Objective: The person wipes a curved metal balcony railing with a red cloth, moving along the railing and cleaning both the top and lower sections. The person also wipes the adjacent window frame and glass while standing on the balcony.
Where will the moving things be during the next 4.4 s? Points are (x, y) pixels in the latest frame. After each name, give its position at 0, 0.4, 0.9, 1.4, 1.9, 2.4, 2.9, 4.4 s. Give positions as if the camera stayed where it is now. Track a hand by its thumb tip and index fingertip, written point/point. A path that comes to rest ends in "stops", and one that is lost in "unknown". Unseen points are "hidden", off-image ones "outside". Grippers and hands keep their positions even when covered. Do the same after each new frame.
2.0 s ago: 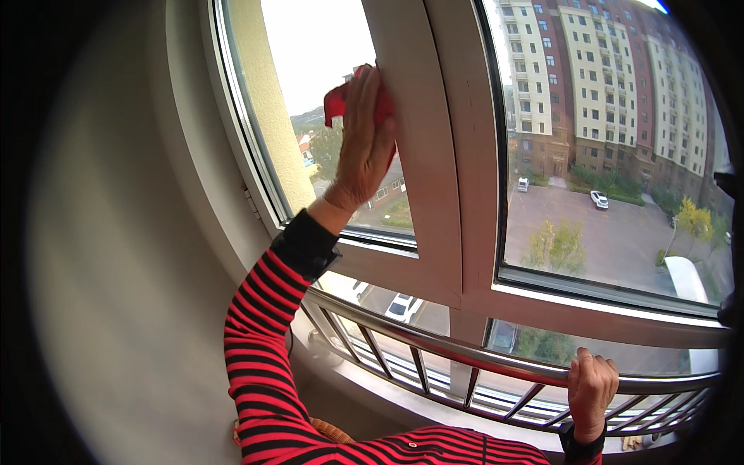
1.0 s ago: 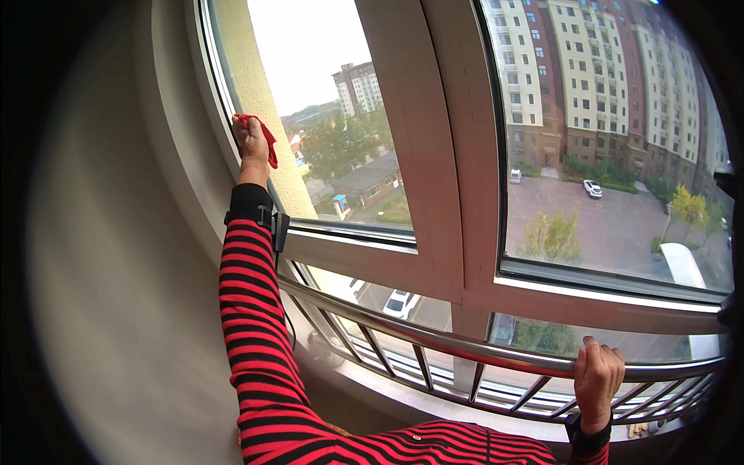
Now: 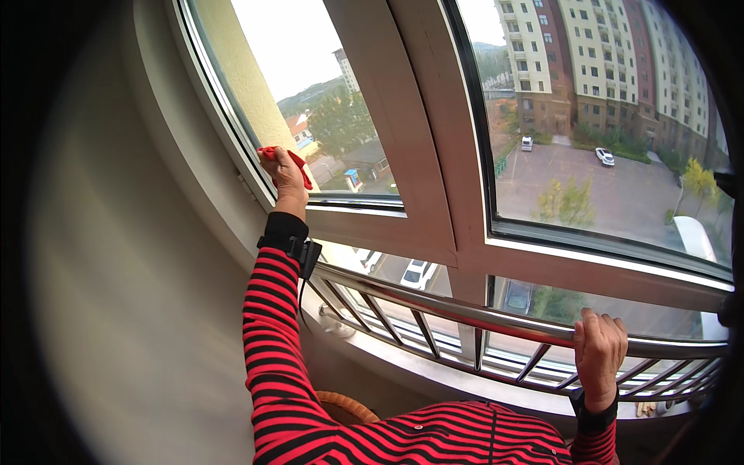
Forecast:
red cloth: (289, 163) (363, 176) (447, 257) (426, 302) (292, 266) (307, 259) (461, 302) (676, 350)
left hand: (277, 146)/(262, 149) (385, 197)/(368, 157) (429, 281)/(458, 249) (433, 323)/(436, 291) (286, 254)/(285, 244) (309, 257)/(312, 253) (476, 314)/(473, 292) (468, 279)/(456, 288)
right hand: (580, 322)/(585, 314) (576, 324)/(584, 312) (574, 329)/(583, 316) (579, 330)/(587, 315) (590, 328)/(595, 314) (593, 327)/(597, 311) (575, 328)/(584, 316) (687, 349)/(694, 334)

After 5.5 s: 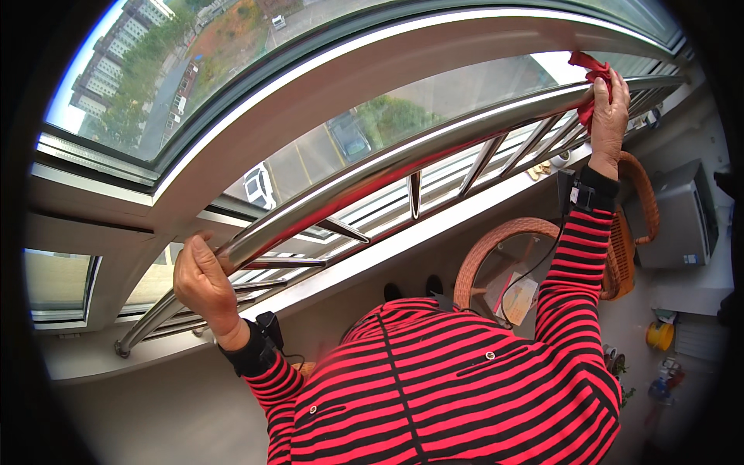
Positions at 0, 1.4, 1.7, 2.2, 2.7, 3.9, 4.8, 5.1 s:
red cloth: (592, 84) (480, 226) (496, 199) (493, 163) (448, 187) (350, 237) (312, 327) (273, 314)
left hand: (194, 239)/(208, 237) (188, 249)/(200, 241) (178, 258)/(188, 249) (171, 272)/(181, 260) (176, 269)/(188, 254) (288, 322)/(276, 310) (307, 326)/(298, 323) (270, 316)/(259, 314)
right hand: (598, 77)/(607, 67) (485, 217)/(482, 210) (498, 193)/(498, 187) (498, 162)/(495, 158) (436, 190)/(441, 181) (347, 254)/(338, 248) (352, 288)/(317, 281) (347, 179)/(300, 164)

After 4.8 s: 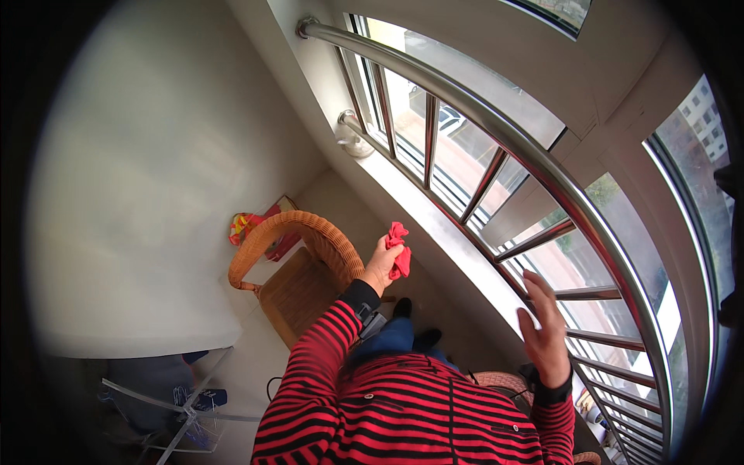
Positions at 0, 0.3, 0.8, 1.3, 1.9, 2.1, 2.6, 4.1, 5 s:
red cloth: (399, 250) (392, 200) (392, 158) (392, 160) (463, 216) (477, 228) (406, 225) (456, 242) (474, 273)
left hand: (401, 245)/(396, 232) (389, 198)/(385, 184) (384, 158)/(387, 152) (387, 174)/(395, 171) (466, 234)/(468, 215) (478, 249)/(482, 231) (398, 230)/(400, 216) (450, 215)/(465, 222) (470, 234)/(491, 252)
right hand: (519, 314)/(525, 283) (642, 310)/(660, 283) (635, 294)/(639, 286) (638, 288)/(642, 276) (623, 289)/(643, 269) (619, 282)/(639, 259) (617, 274)/(636, 252) (589, 301)/(603, 282) (493, 266)/(484, 254)

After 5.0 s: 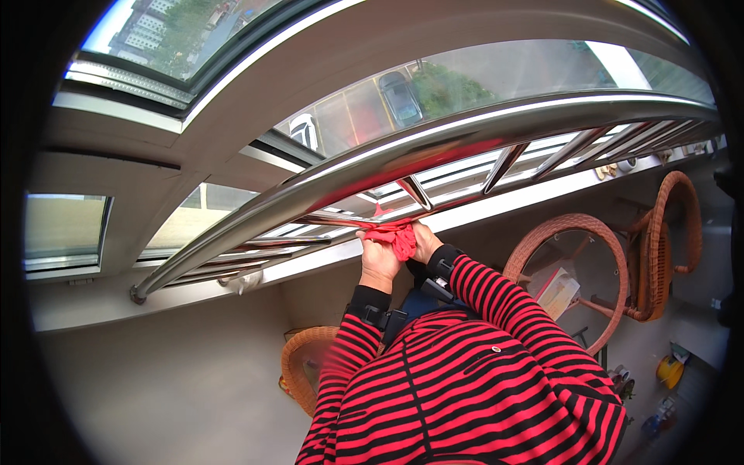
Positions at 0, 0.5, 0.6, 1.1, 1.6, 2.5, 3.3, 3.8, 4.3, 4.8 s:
red cloth: (394, 237) (399, 238) (409, 233) (471, 206) (533, 183) (532, 182) (458, 216) (554, 184) (595, 170) (542, 182)
left hand: (355, 226)/(384, 210) (346, 253)/(354, 243) (346, 253)/(353, 240) (356, 182)/(317, 130) (353, 180)/(317, 139) (376, 180)/(337, 129) (380, 181)/(340, 132) (361, 185)/(319, 139) (351, 192)/(310, 145) (361, 188)/(288, 122)
right hand: (397, 216)/(382, 218) (418, 204)/(402, 200) (429, 199)/(413, 195) (500, 182)/(490, 174) (568, 170)/(551, 154) (563, 168)/(552, 166) (509, 188)/(474, 176) (599, 167)/(569, 153) (629, 155)/(611, 150) (575, 169)/(558, 161)

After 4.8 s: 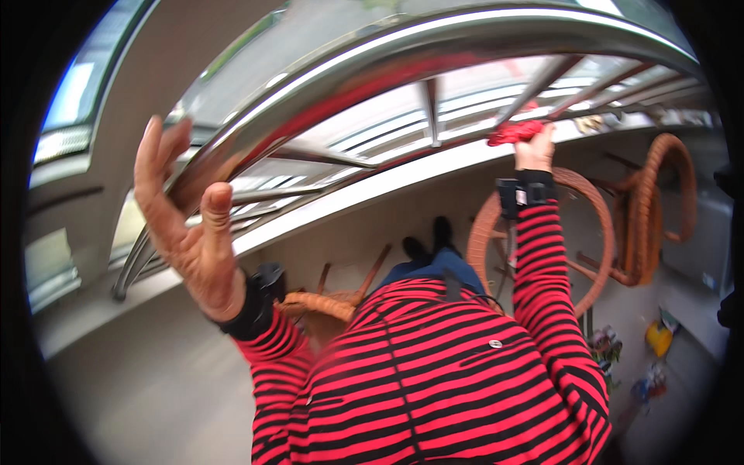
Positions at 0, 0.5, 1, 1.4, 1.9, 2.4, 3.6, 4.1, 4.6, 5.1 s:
red cloth: (515, 133) (442, 160) (354, 206) (368, 189) (378, 176) (315, 194) (245, 235) (283, 220) (243, 240) (252, 243)
left hand: (211, 188)/(154, 132) (134, 346)/(107, 299) (324, 219)/(340, 213) (344, 182)/(355, 173) (343, 167)/(364, 154) (295, 191)/(304, 183) (226, 242)/(233, 231) (257, 224)/(270, 211) (224, 248)/(234, 240) (232, 251)/(233, 234)
right hand: (553, 120)/(533, 110) (479, 131)/(446, 127) (367, 165)/(346, 175) (367, 190)/(360, 194) (342, 74)/(273, 9) (314, 58)/(340, 12) (417, 8)/outside (421, 5)/outside (417, 12)/outside (423, 16)/outside

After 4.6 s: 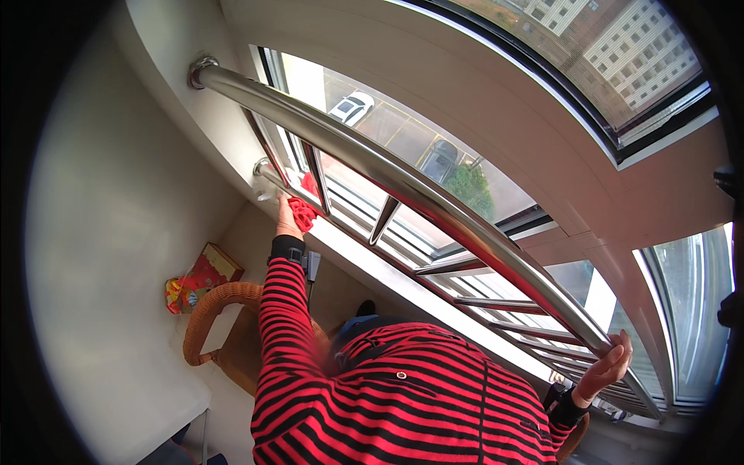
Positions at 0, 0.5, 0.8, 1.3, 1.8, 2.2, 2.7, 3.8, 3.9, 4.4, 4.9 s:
red cloth: (302, 212) (302, 222) (328, 246) (317, 238) (372, 279) (363, 278) (384, 288) (432, 328) (435, 332) (449, 346) (448, 349)
left hand: (278, 191)/(297, 202) (279, 202)/(300, 195) (306, 219)/(331, 217) (297, 209)/(320, 206) (362, 245)/(382, 253) (352, 243)/(366, 245) (380, 257)/(396, 264) (438, 294)/(450, 302) (442, 298)/(454, 308) (454, 314)/(464, 320) (456, 328)/(463, 328)
right hand: (621, 347)/(622, 331) (622, 353)/(623, 334) (621, 356)/(622, 337) (618, 359)/(621, 338) (618, 359)/(621, 339) (619, 361)/(622, 340) (612, 353)/(616, 333) (585, 363)/(594, 357) (576, 373)/(584, 371) (476, 342)/(467, 338) (464, 335)/(453, 328)

